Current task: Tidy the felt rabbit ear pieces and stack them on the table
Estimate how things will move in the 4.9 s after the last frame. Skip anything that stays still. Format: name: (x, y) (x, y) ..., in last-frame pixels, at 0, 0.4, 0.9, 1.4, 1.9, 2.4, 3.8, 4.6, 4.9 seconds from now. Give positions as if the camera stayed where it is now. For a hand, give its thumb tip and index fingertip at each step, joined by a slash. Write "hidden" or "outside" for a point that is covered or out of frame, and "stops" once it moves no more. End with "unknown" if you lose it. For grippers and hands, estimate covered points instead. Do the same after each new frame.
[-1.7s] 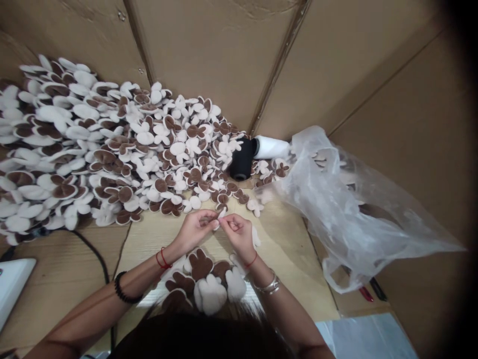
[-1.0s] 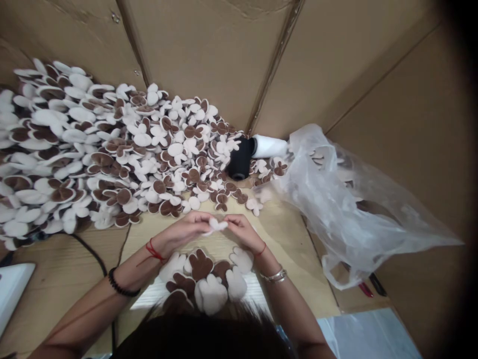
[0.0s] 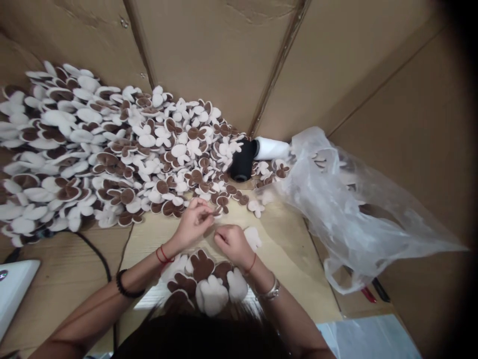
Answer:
small brown and white felt rabbit piece: (214, 214) (217, 219) (218, 229) (222, 223) (232, 244) (222, 202) (218, 225) (216, 224) (217, 221)
left hand: (211, 217)/(214, 215) (216, 224)/(219, 223) (219, 234)/(221, 234) (223, 227)/(224, 222) (223, 248)/(229, 245) (209, 219)/(210, 211) (214, 228)/(217, 228) (213, 226)/(215, 230) (210, 224)/(212, 222)
right hand: (217, 234)/(224, 241) (220, 231)/(226, 240) (220, 231)/(226, 241) (229, 217)/(243, 232) (245, 203)/(257, 221) (230, 204)/(228, 216) (225, 224)/(220, 229) (219, 225)/(216, 233) (221, 219)/(217, 223)

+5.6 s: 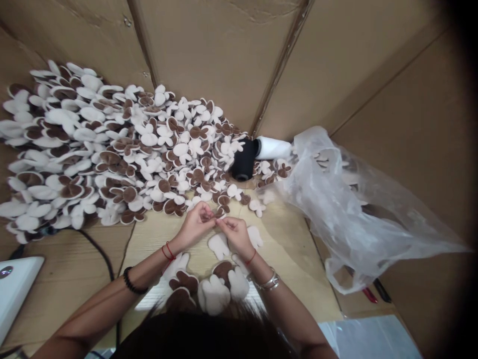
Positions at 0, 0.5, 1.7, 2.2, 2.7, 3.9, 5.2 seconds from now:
small brown and white felt rabbit piece: (218, 215) (216, 217) (222, 217) (222, 230) (218, 228) (218, 223) (218, 220)
left hand: (217, 220)/(209, 214) (215, 220)/(208, 214) (222, 221)/(211, 214) (221, 230)/(211, 218) (216, 221)/(206, 212) stops
right hand: (217, 219)/(218, 231) (216, 219)/(216, 232) (218, 225)/(221, 238) (224, 221)/(227, 230) (220, 229)/(226, 237) (219, 235)/(226, 243) (216, 234)/(224, 243)

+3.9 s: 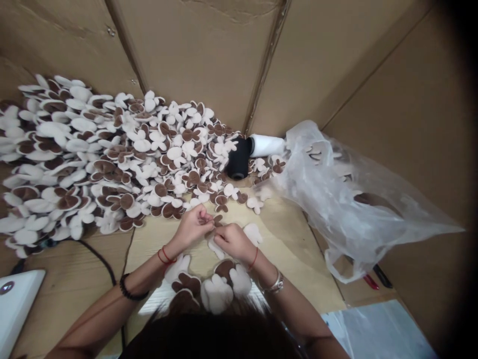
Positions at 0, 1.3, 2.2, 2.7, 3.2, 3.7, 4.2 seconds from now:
small brown and white felt rabbit piece: (216, 223) (215, 220) (218, 213) (215, 220) (215, 220) (217, 218) (216, 224)
left hand: (213, 224)/(202, 220) (211, 222)/(200, 220) (214, 219)/(195, 219) (220, 218)/(217, 225) (217, 216)/(213, 222) (217, 216)/(216, 221) (217, 221)/(218, 217)
right hand: (217, 235)/(225, 242) (214, 234)/(223, 242) (237, 206)/(240, 222) (222, 216)/(227, 232) (234, 207)/(232, 221) (225, 213)/(227, 220) (221, 218)/(223, 226)

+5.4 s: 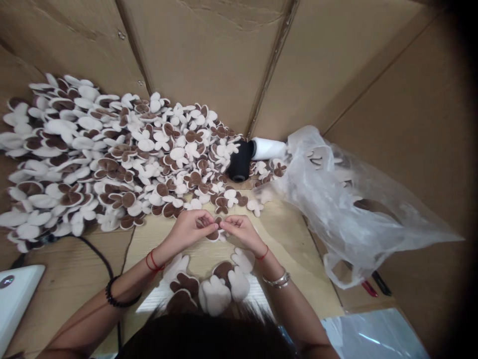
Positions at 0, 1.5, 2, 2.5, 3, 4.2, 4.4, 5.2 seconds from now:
small brown and white felt rabbit piece: (215, 229) (213, 231) (216, 230) (214, 229) (216, 227) (216, 226) (214, 221) (223, 217)
left hand: (218, 225)/(213, 225) (215, 219)/(219, 210) (215, 229)/(213, 231) (213, 235)/(214, 231) (213, 231)/(214, 232) (209, 230)/(210, 232) (209, 225)/(207, 227) (219, 225)/(217, 225)
right hand: (220, 222)/(225, 231) (232, 208)/(225, 221) (219, 221)/(218, 227) (211, 227)/(213, 235) (229, 212)/(227, 220) (217, 220)/(215, 227) (218, 220)/(217, 225) (223, 218)/(222, 224)

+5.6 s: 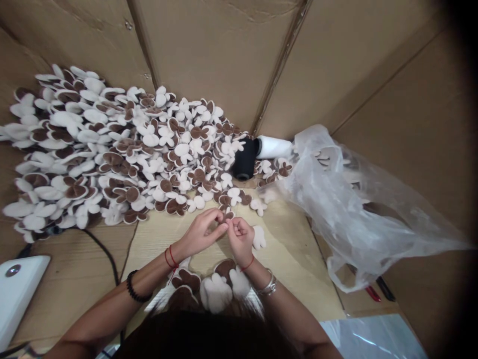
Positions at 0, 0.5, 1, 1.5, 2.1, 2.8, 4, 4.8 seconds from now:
small brown and white felt rabbit piece: (227, 217) (223, 222) (221, 223) (222, 215) (222, 212) (224, 213) (218, 214) (224, 228)
left hand: (226, 224)/(221, 225) (220, 226)/(218, 224) (219, 224)/(220, 226) (219, 218)/(217, 216) (222, 218)/(220, 211) (223, 218)/(221, 211) (218, 215)/(210, 207) (223, 232)/(220, 223)
right hand: (226, 220)/(228, 228) (226, 213)/(225, 221) (222, 220)/(220, 229) (225, 214)/(222, 219) (224, 216)/(222, 220) (221, 219)/(223, 225) (220, 232)/(222, 241) (229, 233)/(232, 241)

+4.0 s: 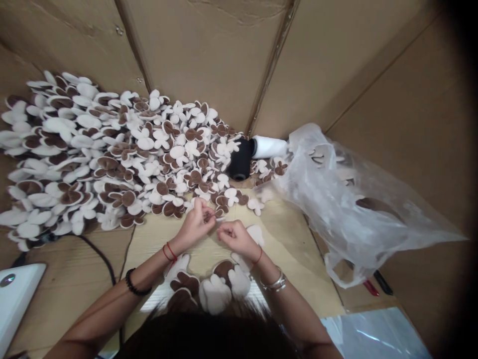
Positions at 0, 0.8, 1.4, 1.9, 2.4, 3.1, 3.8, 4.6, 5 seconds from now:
small brown and white felt rabbit piece: (215, 215) (222, 229) (220, 219) (216, 230) (216, 218) (227, 237) (220, 225) (222, 203) (222, 203)
small pile of large felt rabbit pieces: (214, 285) (214, 285) (214, 285) (214, 285) (214, 285) (214, 285) (214, 285) (216, 290) (218, 273)
left hand: (215, 217)/(206, 208) (220, 233)/(217, 224) (216, 221)/(206, 216) (212, 229)/(215, 228) (218, 215)/(204, 216) (224, 242)/(204, 231) (225, 224)/(224, 226) (251, 298)/(274, 279) (227, 291)/(248, 307)
right hand: (218, 233)/(220, 242) (226, 234)/(229, 241) (221, 229)/(226, 238) (216, 232)/(221, 241) (226, 214)/(234, 230) (236, 209)/(246, 226) (225, 215)/(232, 230) (280, 193)/(278, 209) (285, 192)/(280, 208)

